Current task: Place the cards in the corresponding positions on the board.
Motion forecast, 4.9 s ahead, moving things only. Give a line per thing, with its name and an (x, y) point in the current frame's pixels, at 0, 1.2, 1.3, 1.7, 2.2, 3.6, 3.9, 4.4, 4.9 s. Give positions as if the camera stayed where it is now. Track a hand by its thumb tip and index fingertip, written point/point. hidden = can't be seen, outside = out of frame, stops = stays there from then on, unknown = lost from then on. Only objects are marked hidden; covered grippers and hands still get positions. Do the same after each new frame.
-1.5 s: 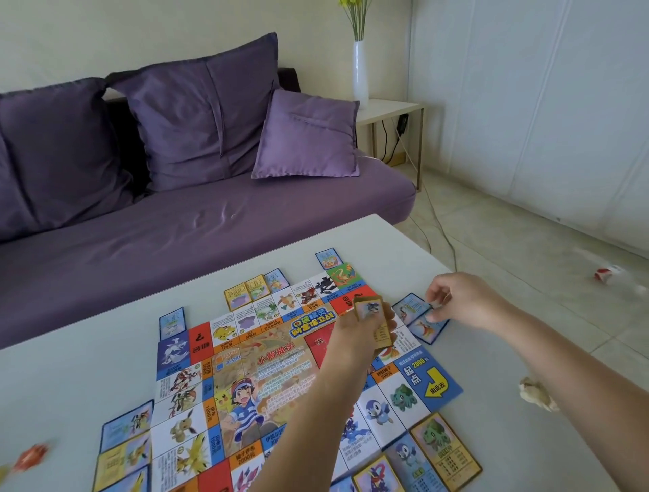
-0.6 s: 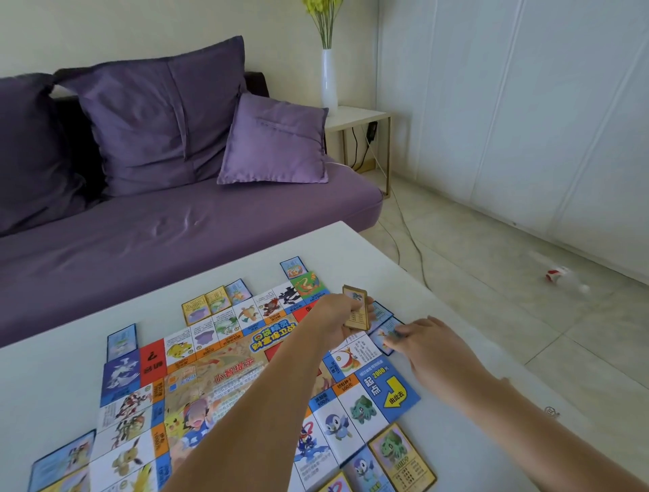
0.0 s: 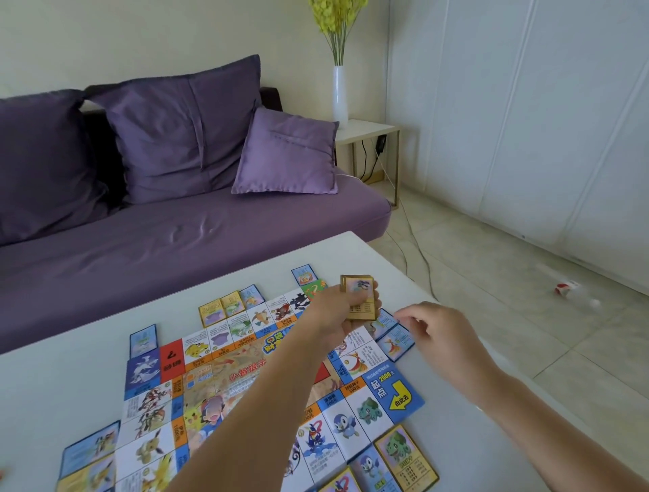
stack of character cards: (359, 297) outside outside outside outside outside outside (29, 419) (47, 423)
yellow card with blue creature: (360, 297) (212, 483) outside outside outside outside outside hidden hidden
yellow card with red-and-white creature: hidden outside outside outside outside (88, 446) (34, 421) (77, 413) (90, 420)
yellow card with dark red creature: hidden hidden hidden hidden hidden hidden outside (34, 418) (50, 423)
left hand: (365, 294)/(374, 290) outside outside outside outside (31, 481)/(46, 482) (23, 413)/(23, 417) (62, 411)/(56, 415) (76, 418)/(59, 425)
right hand: (408, 318)/(395, 314) outside outside outside outside (91, 455)/(93, 407) (50, 397)/(61, 396) (96, 386)/(106, 391) (99, 402)/(101, 397)

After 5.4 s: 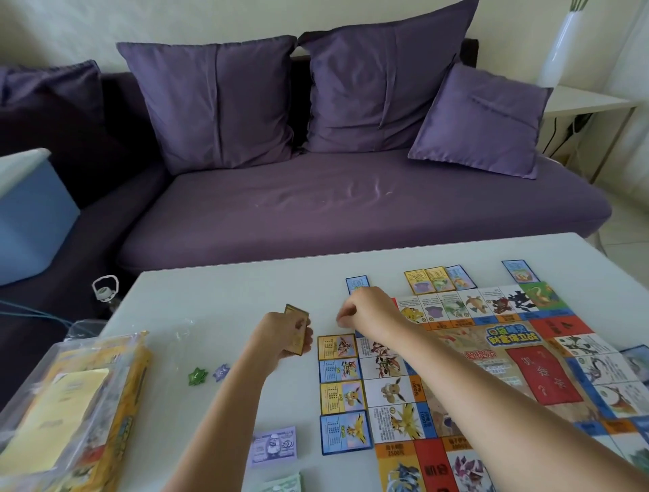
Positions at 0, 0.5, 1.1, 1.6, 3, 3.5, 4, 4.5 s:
stack of character cards: (295, 329) (339, 331) (433, 327) (443, 272) (458, 277) (478, 275) (544, 283) (584, 307)
yellow card with dark red creature: (295, 329) (366, 356) (485, 343) (508, 271) (479, 275) stops
yellow card with black-and-white creature: hidden (340, 332) (441, 329) (449, 271) (464, 275) (544, 255) (596, 259) (645, 301)
blue card with black creature: hidden hidden hidden hidden hidden (478, 275) (544, 283) (584, 307)
left hand: (299, 320)/(310, 328) (370, 340)/(363, 337) (460, 330)/(455, 336) (442, 270)/(459, 269) (458, 277)/(467, 275) (484, 274)/(491, 267) (549, 281)/(558, 279) (592, 306)/(604, 306)
right hand: (339, 318)/(336, 319) (376, 325)/(371, 315) (483, 329)/(473, 325) (515, 265)/(515, 267) (490, 241)/(485, 247) (535, 243)/(523, 238) (603, 276)/(605, 262) outside/(646, 297)

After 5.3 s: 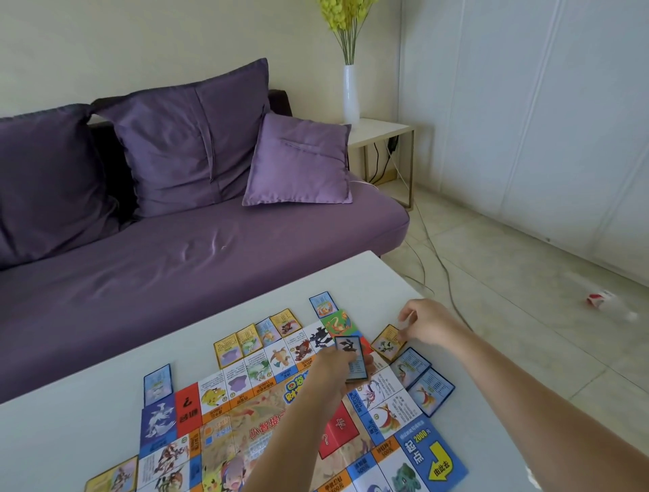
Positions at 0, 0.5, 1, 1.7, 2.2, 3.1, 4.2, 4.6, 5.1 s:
stack of character cards: (351, 358) (348, 356) (348, 354) (329, 349) (263, 365) hidden hidden hidden hidden
blue card with black creature: (351, 358) (348, 356) (348, 354) (331, 348) (296, 341) (297, 308) (303, 313) stops
yellow Pikachu card: hidden hidden hidden hidden (271, 361) (273, 328) (277, 325) (265, 324) (208, 337)
left hand: (356, 358)/(360, 354) (353, 355)/(357, 352) (353, 354)/(355, 351) (329, 349)/(334, 346) (289, 369)/(283, 371) (266, 330)/(271, 326) (272, 325)/(281, 316) (262, 325)/(260, 329) (200, 349)/(202, 355)
right hand: (394, 338)/(398, 322) (389, 342)/(390, 328) (387, 345)/(389, 329) (367, 312)/(365, 316) (289, 331)/(280, 324) (299, 306)/(306, 312) (302, 298)/(310, 303) (253, 288)/(244, 293) (208, 331)/(212, 336)

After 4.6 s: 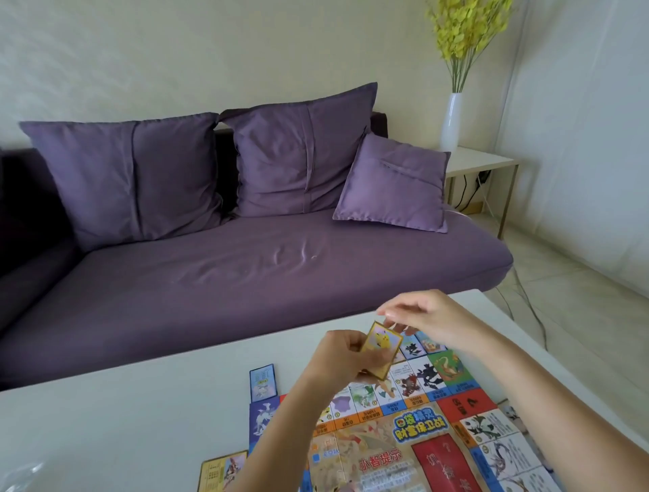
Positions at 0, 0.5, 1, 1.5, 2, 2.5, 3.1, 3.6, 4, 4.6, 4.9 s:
yellow Pikachu card: (380, 350) (329, 354) (291, 366) (306, 371) stops
left hand: (392, 353)/(384, 356) (334, 364)/(332, 371) (279, 359)/(274, 360) (297, 365)/(294, 364) (298, 360)/(293, 364) (300, 364)/(291, 367) (351, 361)/(359, 358) (494, 415)/(523, 393) (494, 423)/(534, 402) (497, 427)/(532, 408) (498, 429)/(532, 410)
right hand: (386, 312)/(376, 315) (347, 349)/(349, 354) (357, 365)/(335, 356) (353, 375)/(321, 363) (353, 375)/(322, 362) (353, 373)/(323, 364) (437, 358)/(421, 365) (571, 455)/(535, 417) (575, 449)/(541, 425) (570, 452)/(546, 425) (573, 454)/(550, 425)

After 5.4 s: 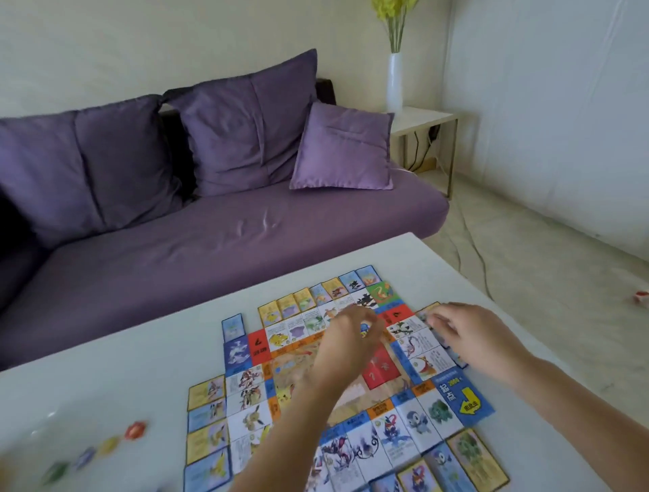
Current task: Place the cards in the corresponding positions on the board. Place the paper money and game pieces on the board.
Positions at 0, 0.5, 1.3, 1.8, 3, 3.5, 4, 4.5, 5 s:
deck of red cards: hidden outside outside outside outside (348, 350) (369, 362) stops
left hand: (383, 315)/(382, 321) (225, 431)/(214, 454) outside outside outside (336, 369)/(338, 361) (340, 388)/(339, 359) (338, 388)/(335, 362) (333, 385)/(331, 359)
right hand: (430, 318)/(429, 322) (292, 394)/(303, 396) outside outside outside (354, 385)/(328, 351) (380, 377)/(347, 355) (380, 381)/(348, 358) (377, 384)/(343, 350)

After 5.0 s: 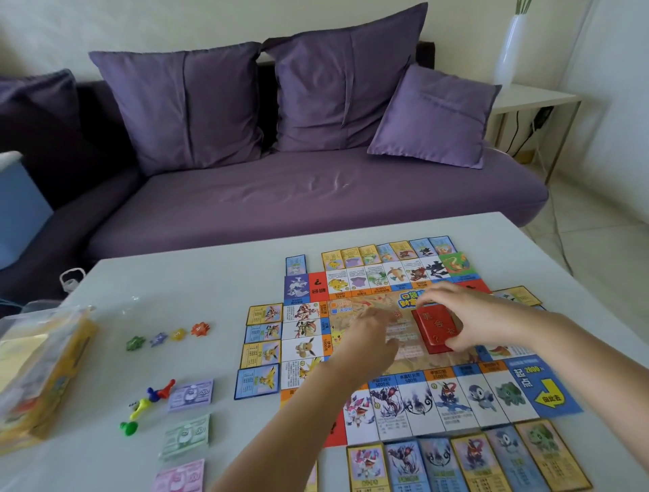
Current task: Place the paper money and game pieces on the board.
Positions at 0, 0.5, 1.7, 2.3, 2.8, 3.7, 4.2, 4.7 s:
stack of purple paper money: (191, 395) hidden (186, 392) (187, 392) (157, 381) (162, 375) (144, 362) (148, 372)
purple paper banknote: hidden hidden hidden hidden hidden (156, 357) (225, 356) (224, 358)
red pawn: (166, 390) (166, 390) (166, 390) (135, 390) (116, 398) (67, 418) hidden hidden
left hand: (396, 334)/(396, 310) (222, 378)/(221, 386) (136, 402)/(139, 378) (132, 389)/(143, 379) (135, 384)/(139, 379) (160, 371)/(177, 358) (146, 356)/(157, 349) (157, 366)/(164, 361)
right hand: (443, 347)/(411, 304) (288, 373)/(289, 370) (186, 412)/(199, 383) (185, 413)/(202, 384) (151, 404)/(157, 389) (162, 365)/(176, 366) (217, 358)/(245, 354) (221, 348)/(236, 348)

